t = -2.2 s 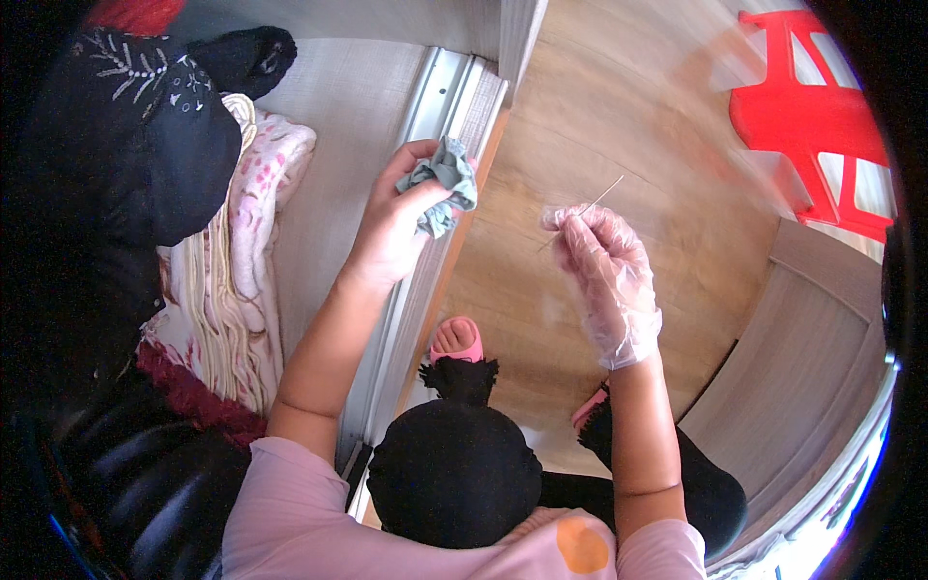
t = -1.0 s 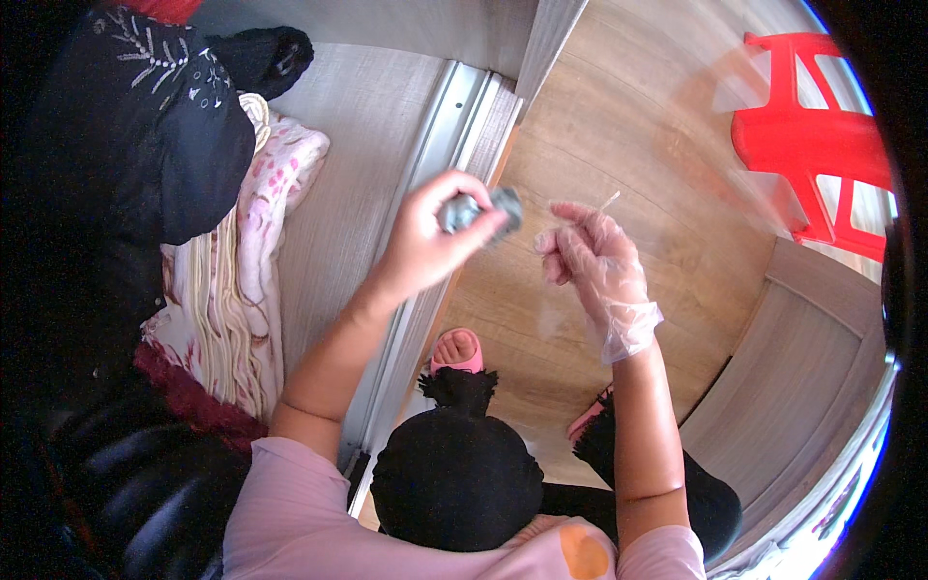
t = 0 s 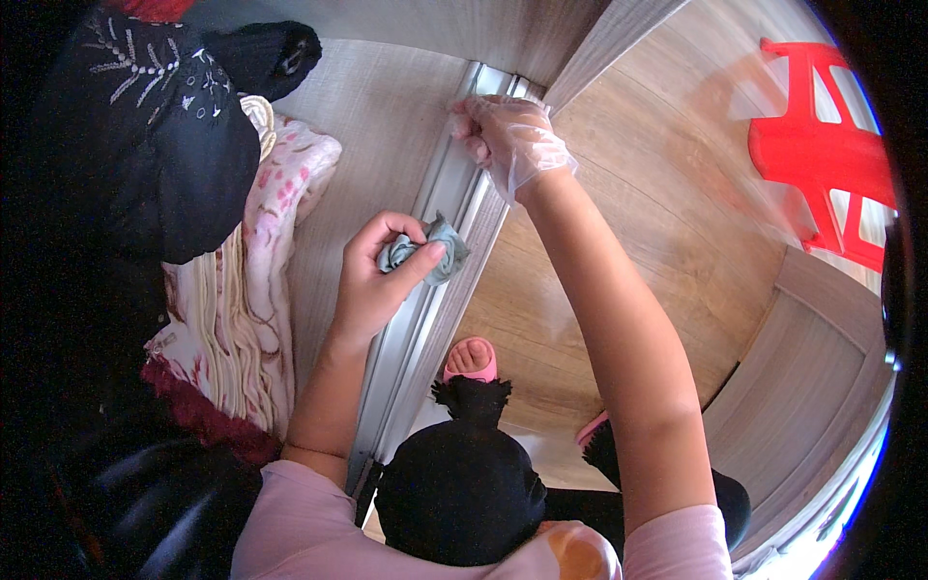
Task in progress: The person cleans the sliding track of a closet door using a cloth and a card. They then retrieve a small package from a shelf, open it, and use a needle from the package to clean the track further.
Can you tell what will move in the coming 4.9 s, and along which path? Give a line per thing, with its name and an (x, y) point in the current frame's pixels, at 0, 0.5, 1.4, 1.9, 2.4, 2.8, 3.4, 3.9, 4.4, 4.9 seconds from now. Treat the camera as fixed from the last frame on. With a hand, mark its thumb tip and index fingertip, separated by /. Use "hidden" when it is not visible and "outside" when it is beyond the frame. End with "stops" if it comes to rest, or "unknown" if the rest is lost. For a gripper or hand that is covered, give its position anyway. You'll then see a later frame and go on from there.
light blue-green cloth: (428, 251) (455, 240) (546, 223) (538, 230) (520, 264) (551, 285) (570, 297) (478, 224) (467, 239) (475, 223)
thin metal needle: hidden hidden (675, 252) (670, 266) (663, 284) (654, 286) (690, 245) (560, 195) (516, 222) (490, 179)
left hand: (438, 250)/(419, 241) (461, 249)/(454, 233) (451, 186)/(475, 148) (533, 244)/(545, 214) (530, 245)/(499, 236) (565, 309)/(563, 233) (580, 287)/(591, 272) (472, 172)/(469, 154) (470, 184)/(464, 171) (478, 156)/(474, 147)
right hand: (464, 106)/(450, 116) (536, 155)/(519, 154) (638, 264)/(637, 262) (600, 279)/(612, 248) (594, 291)/(600, 269) (573, 298)/(571, 276) (612, 275)/(614, 281) (544, 226)/(536, 229) (509, 237)/(501, 244) (483, 191)/(477, 209)

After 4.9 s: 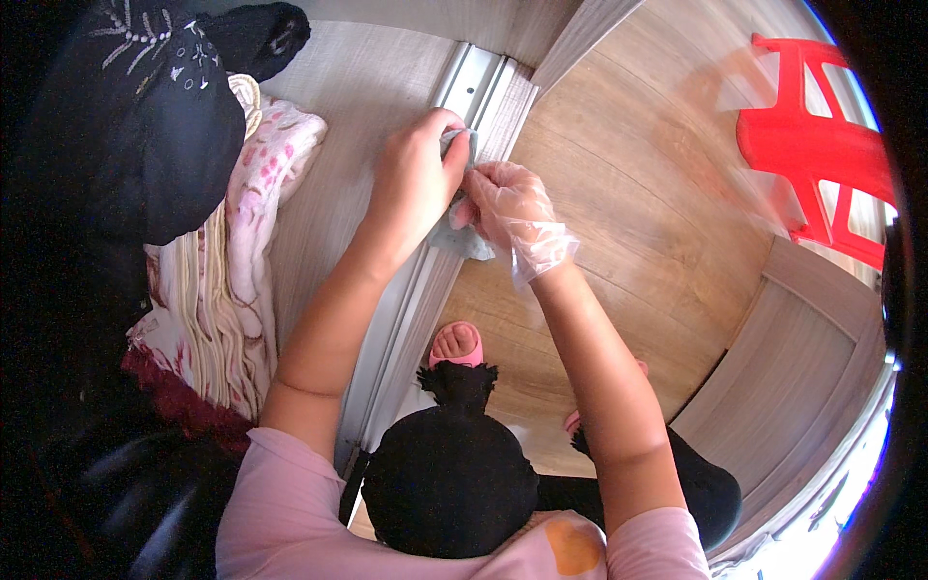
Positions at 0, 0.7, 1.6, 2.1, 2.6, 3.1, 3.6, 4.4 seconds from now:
light blue-green cloth: (458, 203) (473, 169) (475, 177) (480, 179) (480, 178) (473, 170) (484, 161) (482, 156)
thin metal needle: (473, 159) (493, 96) (495, 93) (498, 92) hidden hidden hidden hidden
left hand: (461, 136)/(457, 128) (488, 83)/(479, 76) (492, 78)/(481, 67) (490, 79)/(481, 73) (491, 86)/(482, 79) (484, 83)/(478, 76) (495, 67)/(481, 63) (496, 61)/(491, 56)
right hand: (466, 171)/(460, 190) (475, 110)/(472, 129) (487, 105)/(480, 132) (492, 106)/(481, 130) (490, 111)/(485, 134) (483, 112)/(481, 137) (484, 120)/(490, 120) (494, 81)/(479, 100)

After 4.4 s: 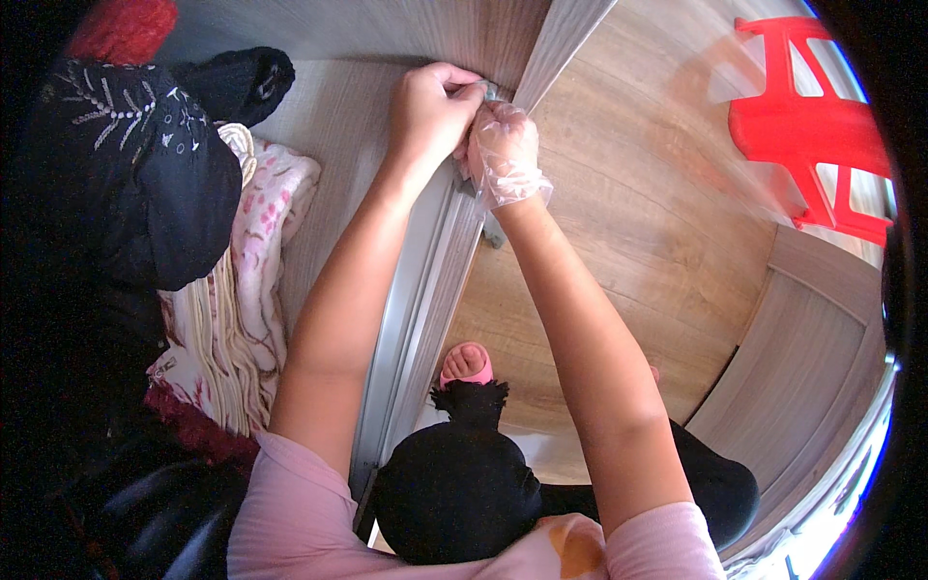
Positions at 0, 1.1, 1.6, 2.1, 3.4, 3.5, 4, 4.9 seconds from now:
light blue-green cloth: (473, 181) (483, 98) (487, 94) (487, 96) (477, 171) (481, 172) (477, 172) (476, 177)
right hand: (477, 105)/(465, 125) (477, 117)/(466, 134) (480, 109)/(468, 125) (479, 111)/(467, 133) (490, 120)/(479, 133) (487, 119)/(480, 131) (488, 114)/(484, 126) (493, 120)/(482, 139)

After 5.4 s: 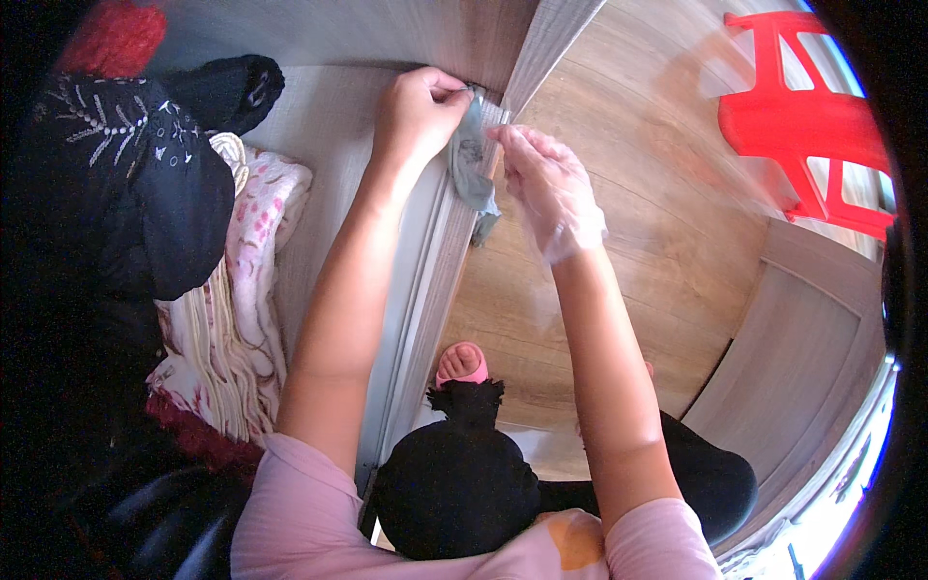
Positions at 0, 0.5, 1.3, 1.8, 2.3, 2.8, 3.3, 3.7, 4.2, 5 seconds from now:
right hand: (507, 132)/(489, 143) (494, 174)/(482, 179) (468, 111)/(461, 125) (469, 110)/(459, 125) (475, 103)/(468, 117) (470, 113)/(461, 124) (474, 102)/(466, 118) (479, 110)/(466, 122) (474, 120)/(467, 131) (482, 110)/(467, 121)

